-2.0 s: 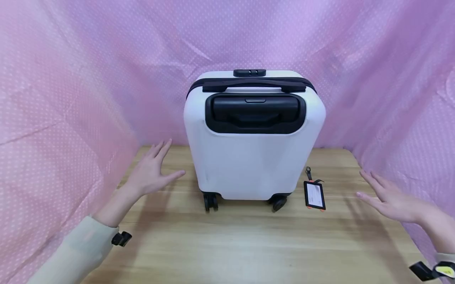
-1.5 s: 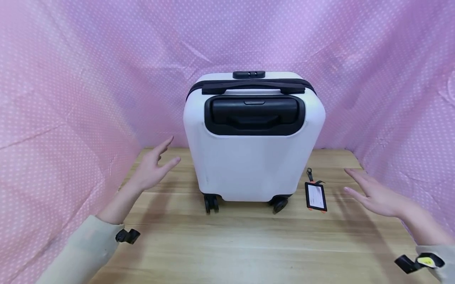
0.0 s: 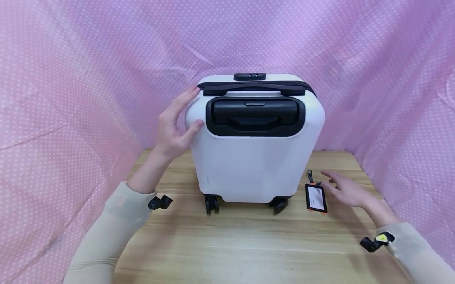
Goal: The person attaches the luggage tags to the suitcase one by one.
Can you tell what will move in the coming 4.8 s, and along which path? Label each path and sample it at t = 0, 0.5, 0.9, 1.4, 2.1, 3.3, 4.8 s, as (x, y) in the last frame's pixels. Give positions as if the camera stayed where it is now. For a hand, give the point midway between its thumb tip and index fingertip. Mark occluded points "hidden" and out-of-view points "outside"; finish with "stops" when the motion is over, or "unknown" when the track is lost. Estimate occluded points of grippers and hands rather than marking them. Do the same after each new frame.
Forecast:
orange and black luggage tag: (316, 198) (316, 198) (316, 198) (316, 199) (320, 194) (344, 151) (323, 132)
right hand: (322, 178) (326, 176) (321, 184) (315, 190) (325, 183) (357, 135) (338, 102)

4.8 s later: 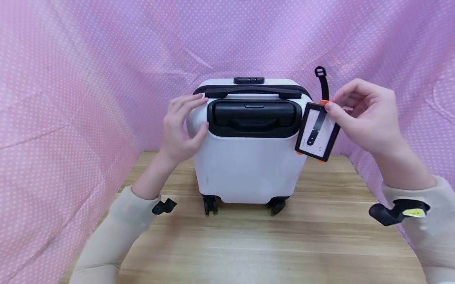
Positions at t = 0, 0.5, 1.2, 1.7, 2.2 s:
orange and black luggage tag: (318, 131) (291, 136) (288, 170) (283, 173) (274, 181)
left hand: (205, 110) (281, 143) (278, 124) (275, 120) (275, 117)
right hand: (331, 105) (305, 108) (307, 133) (290, 163) (288, 170)

